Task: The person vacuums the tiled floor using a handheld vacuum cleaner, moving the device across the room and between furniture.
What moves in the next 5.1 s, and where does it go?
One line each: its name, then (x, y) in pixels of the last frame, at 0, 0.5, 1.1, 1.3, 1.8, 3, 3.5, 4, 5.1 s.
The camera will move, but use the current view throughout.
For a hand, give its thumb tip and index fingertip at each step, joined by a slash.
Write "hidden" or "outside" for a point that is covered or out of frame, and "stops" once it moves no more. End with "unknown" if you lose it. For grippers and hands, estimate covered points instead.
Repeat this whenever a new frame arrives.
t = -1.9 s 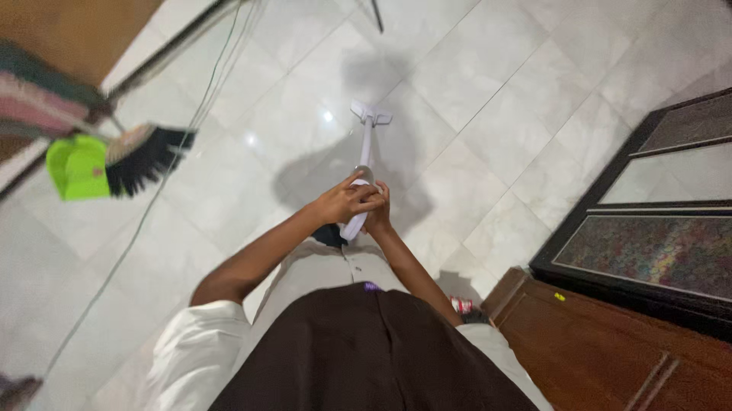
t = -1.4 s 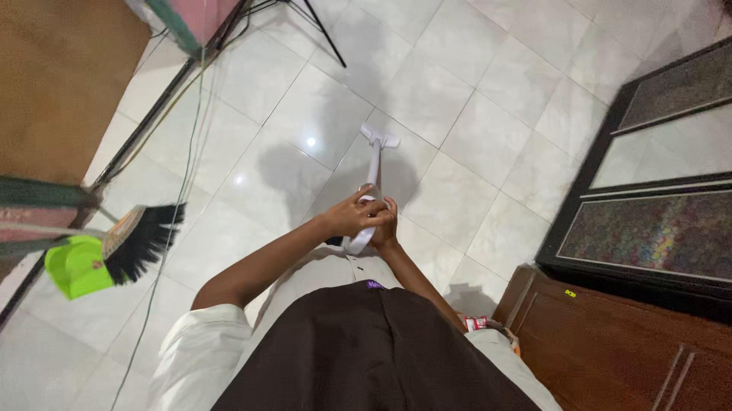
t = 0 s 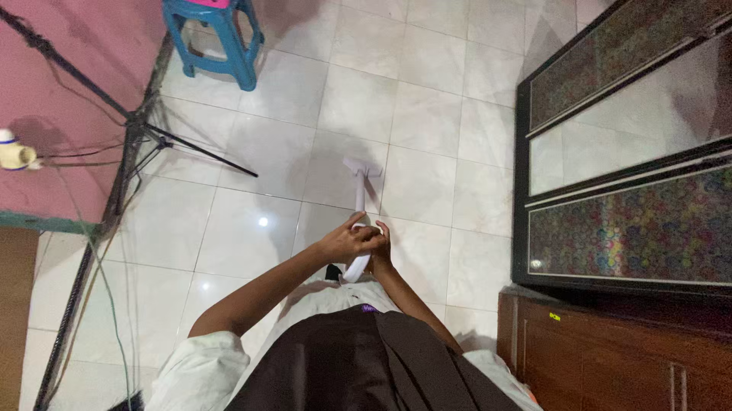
white stick vacuum cleaner: (359, 213) (378, 192) (384, 126) (382, 118) (415, 110) (504, 93) (514, 87) (505, 107) (472, 178)
left hand: (360, 251)/(381, 238) (374, 230)/(399, 221) (376, 163)/(400, 144) (368, 154)/(390, 141) (398, 133)/(425, 134) (481, 119)/(507, 113) (494, 93)/(514, 94) (476, 105)/(482, 116) (443, 151)/(450, 160)
right hand: (353, 246)/(352, 234) (371, 224)/(372, 213) (391, 140)/(383, 137) (363, 145)/(368, 136) (399, 128)/(398, 126) (482, 108)/(494, 109) (482, 96)/(493, 96) (479, 103)/(486, 108) (453, 150)/(458, 162)

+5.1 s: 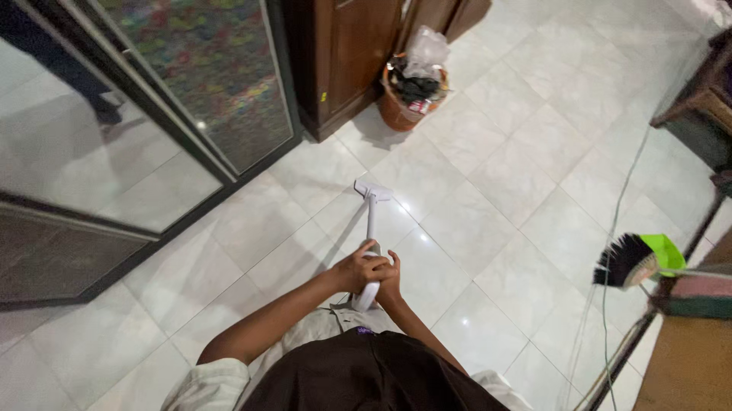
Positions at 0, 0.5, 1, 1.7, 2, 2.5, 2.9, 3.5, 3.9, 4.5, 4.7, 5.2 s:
white stick vacuum cleaner: (371, 241) (428, 236) (470, 205) (509, 163) (514, 165) (555, 142) (577, 139) (601, 126) (629, 96) (643, 75) (650, 72) (680, 50)
left hand: (377, 285)/(395, 271) (421, 270)/(445, 268) (448, 246)/(474, 238) (489, 192)/(516, 181) (495, 187)/(524, 187) (535, 167)/(565, 158) (561, 161)/(582, 159) (587, 157)/(621, 143) (625, 112)/(649, 108) (637, 92)/(663, 86) (647, 88)/(677, 82) (665, 70)/(698, 65)
right hand: (356, 279)/(361, 264) (402, 271)/(411, 257) (436, 234)/(448, 220) (473, 186)/(480, 178) (479, 186)/(490, 179) (517, 159)/(528, 152) (541, 155)/(553, 148) (566, 148)/(575, 141) (605, 108)/(615, 106) (605, 97)/(623, 85) (620, 94)/(634, 87) (661, 65)/(671, 57)

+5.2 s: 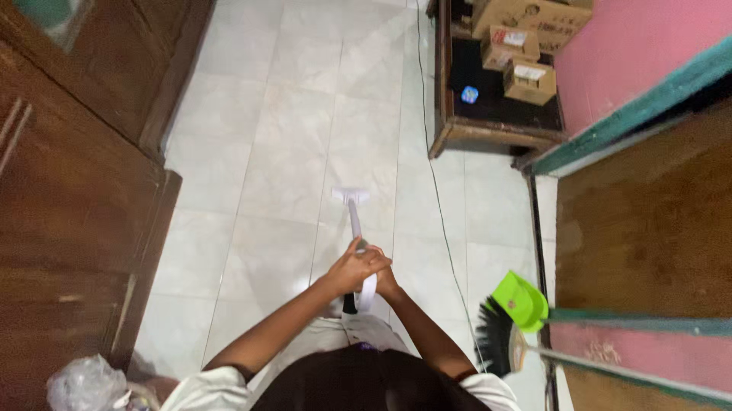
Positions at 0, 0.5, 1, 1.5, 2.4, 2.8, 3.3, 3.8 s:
white stick vacuum cleaner: (359, 242) (356, 194) (337, 150) (314, 94) (313, 31) (320, 30) (337, 24) (323, 55)
left hand: (361, 279)/(388, 262) (367, 240)/(382, 212) (352, 187)/(365, 163) (325, 126)/(341, 101) (324, 53)/(336, 37) (330, 50)/(342, 34) (337, 47)/(359, 28) (328, 82)/(346, 62)
right hand: (350, 281)/(356, 256) (350, 233)/(351, 221) (334, 183)/(339, 156) (315, 130)/(317, 118) (314, 64)/(313, 53) (318, 57)/(320, 52) (331, 61)/(334, 48) (324, 83)/(326, 77)

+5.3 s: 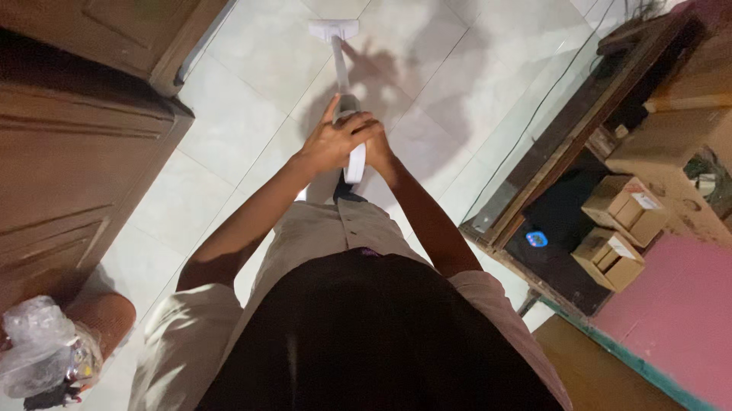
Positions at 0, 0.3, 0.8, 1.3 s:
white stick vacuum cleaner: (345, 99) (354, 64) (369, 22) outside
left hand: (348, 153)/(378, 127) (361, 112)/(385, 92) (384, 88)/(405, 53) (401, 5)/outside
right hand: (343, 140)/(345, 125) (349, 115)/(350, 95) (359, 78)/(363, 54) outside

